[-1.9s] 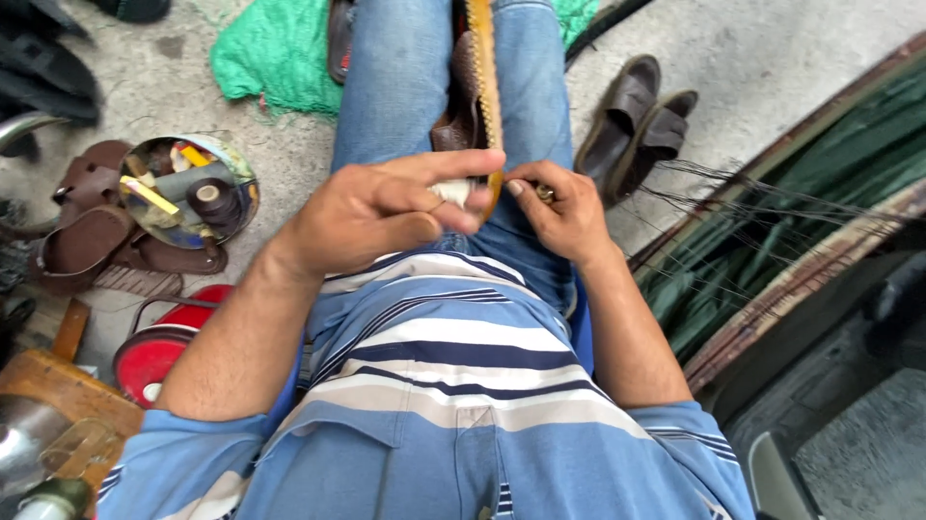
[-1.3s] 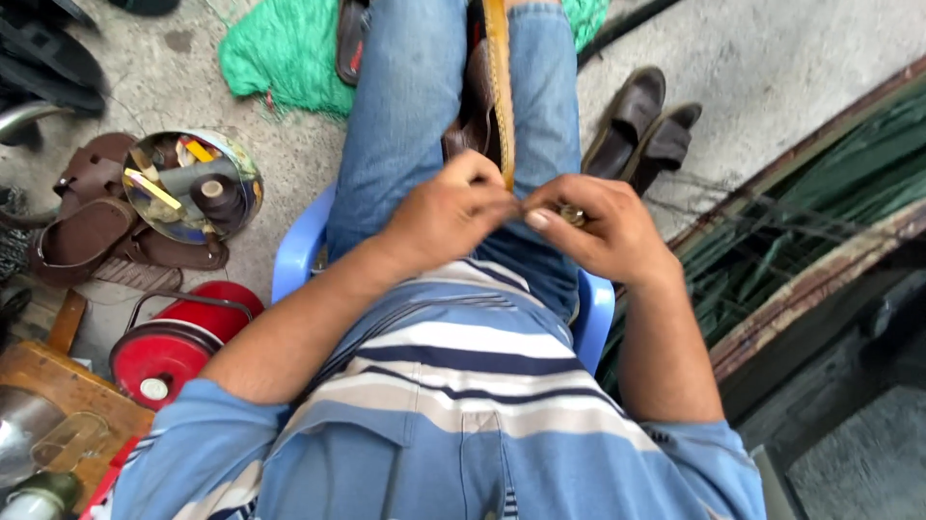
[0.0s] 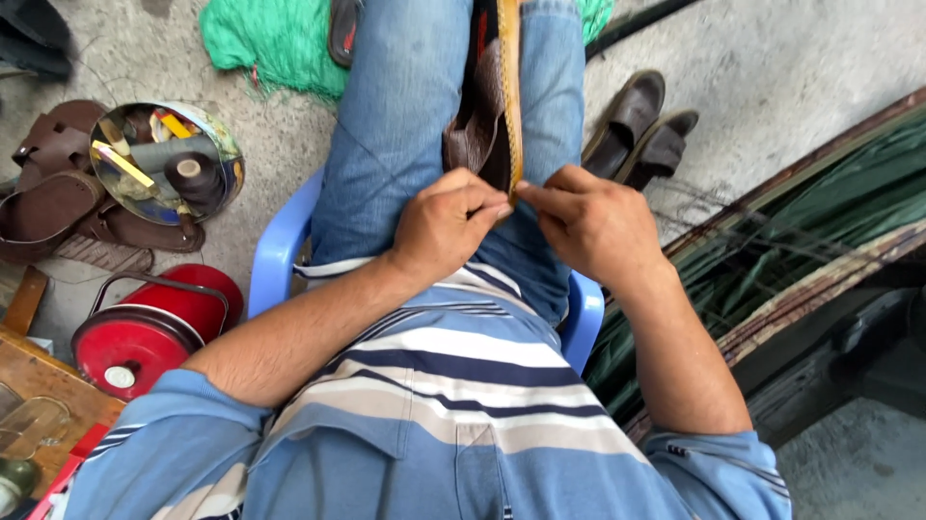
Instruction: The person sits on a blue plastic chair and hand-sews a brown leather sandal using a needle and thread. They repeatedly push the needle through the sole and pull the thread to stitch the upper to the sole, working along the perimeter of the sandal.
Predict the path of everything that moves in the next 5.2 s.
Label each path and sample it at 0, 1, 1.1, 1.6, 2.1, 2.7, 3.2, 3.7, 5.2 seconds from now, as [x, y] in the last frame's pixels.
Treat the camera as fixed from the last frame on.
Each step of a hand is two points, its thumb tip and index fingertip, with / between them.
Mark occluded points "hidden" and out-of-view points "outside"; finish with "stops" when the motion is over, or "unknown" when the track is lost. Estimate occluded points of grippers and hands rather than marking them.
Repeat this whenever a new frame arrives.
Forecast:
brown leather sandal with stitched tan sole: [492, 101] [502, 103] [500, 102] [498, 103] [494, 95] [512, 105] [499, 94] [499, 78] [493, 94]
wooden-handled sewing awl: hidden [528, 189] [537, 192] [587, 207] [502, 209] [556, 181] [571, 190] [579, 183] hidden
left hand: [506, 204]/[509, 197] [488, 184]/[509, 149] [493, 192]/[525, 147] [494, 180]/[516, 150] [478, 209]/[486, 162] [465, 240]/[473, 249] [497, 195]/[494, 166] [500, 194]/[515, 176] [501, 191]/[511, 179]
right hand: [546, 207]/[520, 188] [533, 201]/[520, 182] [530, 202]/[518, 181] [552, 216]/[557, 169] [493, 208]/[485, 191] [523, 174]/[525, 165] [524, 190]/[521, 180] [538, 187]/[536, 178] [540, 192]/[519, 171]

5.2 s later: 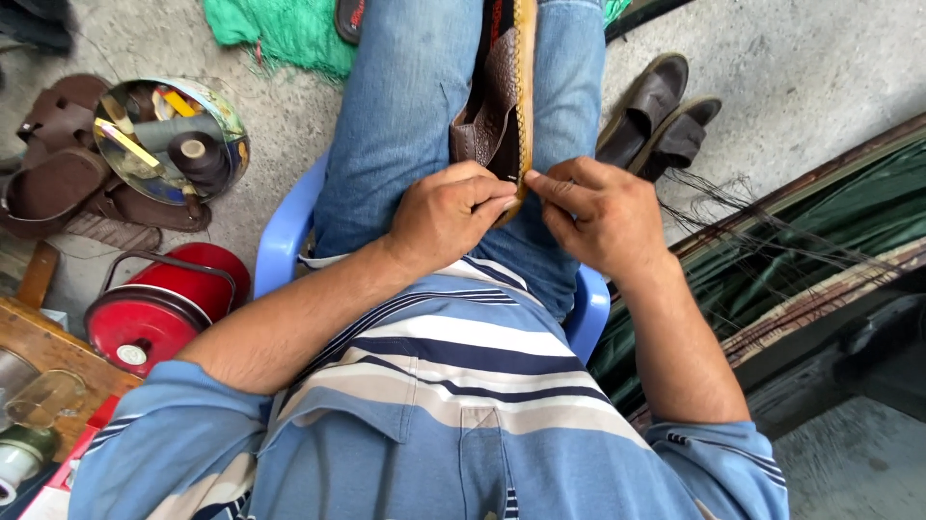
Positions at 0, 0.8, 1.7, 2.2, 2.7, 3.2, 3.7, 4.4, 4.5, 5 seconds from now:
brown leather sandal with stitched tan sole: [502, 98] [506, 98] [481, 122] [485, 103] [471, 101] [467, 91] [459, 90] [453, 75] [453, 75] [463, 106]
wooden-handled sewing awl: hidden hidden [801, 299] [555, 212] [462, 195] hidden hidden hidden hidden hidden
left hand: [507, 197]/[517, 185] [495, 187]/[527, 152] [416, 162]/[411, 151] [499, 234]/[466, 154] [453, 216]/[437, 175] [452, 218]/[438, 175] [451, 217]/[442, 169] [458, 202]/[443, 147] [457, 206]/[442, 148] [428, 212]/[430, 186]
right hand: [547, 200]/[527, 178] [542, 210]/[525, 182] [857, 282]/[887, 265] [552, 218]/[542, 196] [486, 206]/[464, 193] [480, 210]/[451, 193] [481, 210]/[449, 185] [463, 179]/[453, 160] [463, 177]/[453, 163] [465, 205]/[460, 187]

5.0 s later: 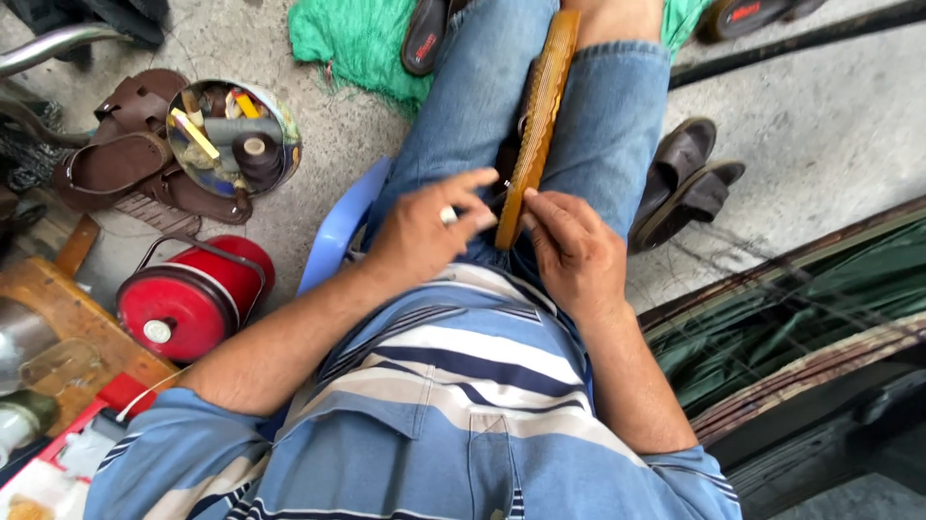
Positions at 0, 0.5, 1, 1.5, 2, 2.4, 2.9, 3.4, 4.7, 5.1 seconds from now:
brown leather sandal with stitched tan sole: [537, 127] [539, 137] [541, 136] [540, 145] [546, 139] [541, 137] [530, 133] [585, 156] hidden hidden
wooden-handled sewing awl: hidden [508, 198] [532, 206] [555, 214] [567, 234] [584, 237] [606, 241] [628, 245] hidden [836, 216]
left hand: [487, 219]/[493, 196] [449, 245]/[458, 239] [498, 209]/[511, 182] [480, 214]/[535, 203] [529, 240]/[542, 196] [528, 244]/[547, 197] [518, 241]/[539, 189] [308, 399]/[291, 387] unknown
right hand: [524, 215]/[523, 197] [524, 226]/[519, 207] [520, 222]/[519, 202] [577, 259]/[560, 220] [568, 241]/[591, 194] [560, 208]/[569, 172] [882, 344]/[870, 332] [590, 231]/[615, 205] unknown

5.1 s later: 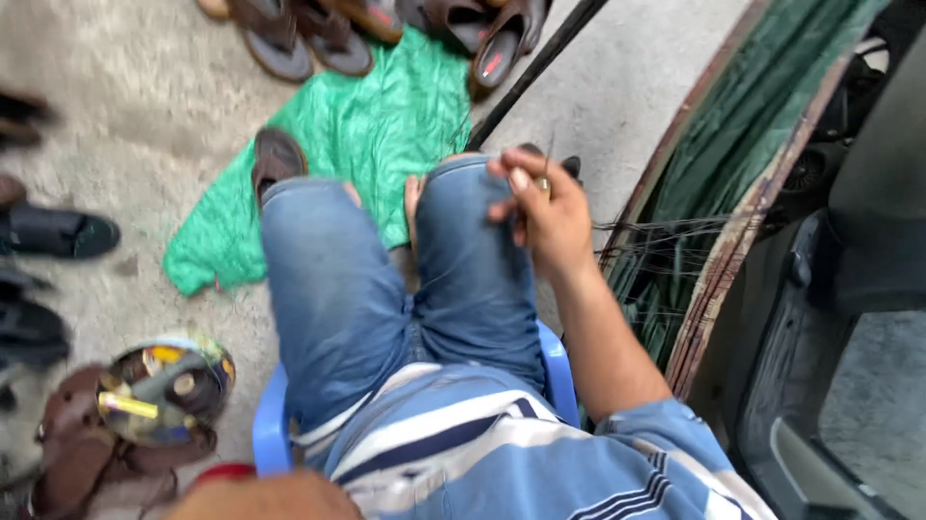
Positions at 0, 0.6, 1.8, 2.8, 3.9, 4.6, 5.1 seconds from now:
brown leather sandal with embossed strap: [278, 159] [328, 179] [389, 295] [375, 282] [369, 283] [373, 278] [389, 265]
wooden-handled sewing awl: [543, 182] [621, 365] [434, 259] [458, 273] [439, 328] [441, 325] hidden
left hand: [346, 477]/[374, 434] [337, 213]/[319, 206] [363, 326]/[370, 310] [370, 330]/[379, 323] [399, 355]/[370, 308] [407, 350]/[382, 302] [430, 338]/[419, 296]
right hand: [514, 174]/[506, 156] [595, 344]/[594, 338] [400, 262]/[415, 215] [414, 277]/[427, 250] [425, 346]/[403, 331] [435, 335]/[410, 329] [460, 318]/[433, 311]

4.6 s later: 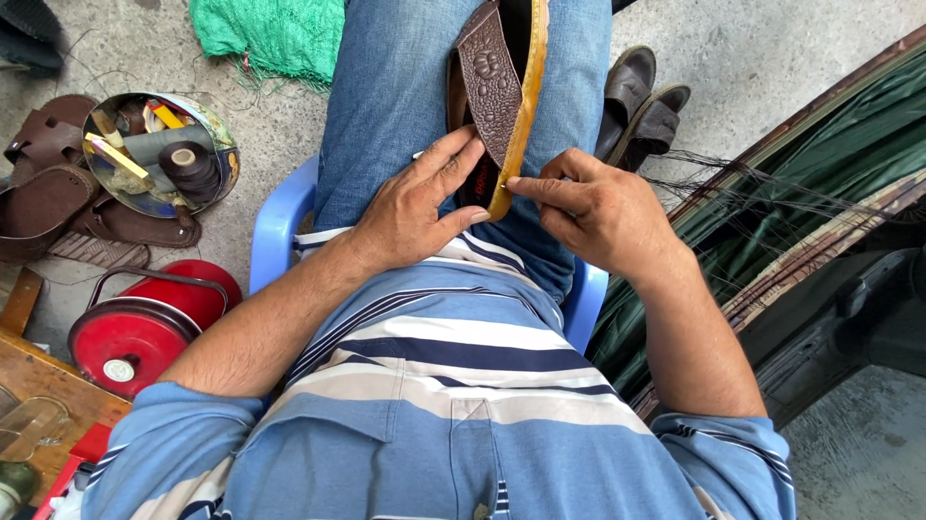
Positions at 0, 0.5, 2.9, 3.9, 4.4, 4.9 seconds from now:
brown leather sandal with embossed strap: [499, 98] [514, 94] stops
wooden-handled sewing awl: [538, 198] hidden [574, 211] stops
length of black sewing thread: hidden hidden [670, 233] [737, 220] [577, 78] [645, 125]
left hand: [486, 213]/[487, 140] [513, 210]/[525, 153] [0, 89]/outside [398, 172]/[411, 171] [209, 98]/[207, 89] [377, 136]/[390, 87]
right hand: [540, 204]/[515, 185] [564, 199]/[538, 177] [751, 270]/[741, 262] [749, 216]/[736, 216] [852, 219]/[882, 197] [663, 142]/[655, 130]

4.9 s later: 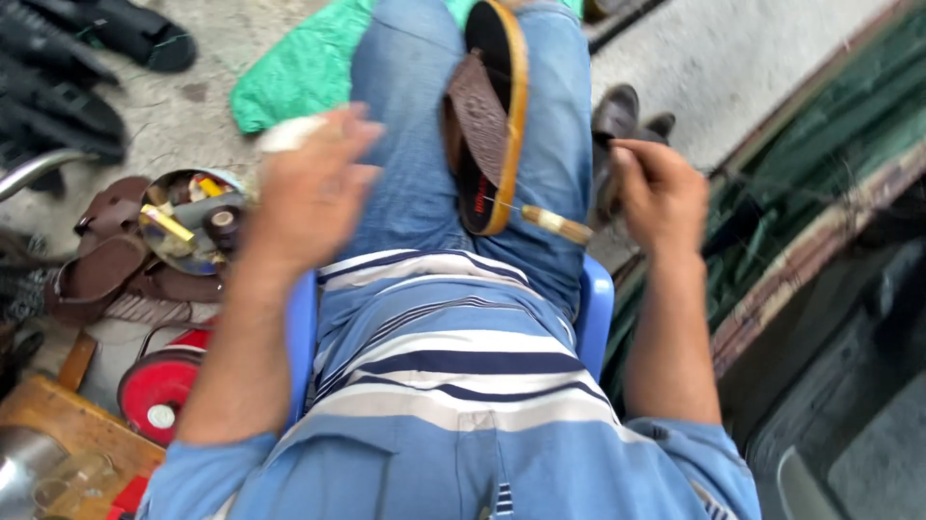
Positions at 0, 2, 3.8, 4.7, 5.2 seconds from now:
wooden-handled sewing awl: [556, 224] [794, 132] hidden hidden hidden
length of black sewing thread: [605, 142] hidden [489, 86] [557, 51] [500, 71]
left hand: [369, 169]/[377, 129] [331, 128]/[326, 112] [335, 128]/[358, 120] [317, 67]/[335, 95] [236, 34]/[269, 49]
right hand: [621, 153]/[615, 145] [722, 149]/[705, 121] [902, 91]/[891, 67] [820, 42]/[815, 17] [881, 98]/[850, 134]

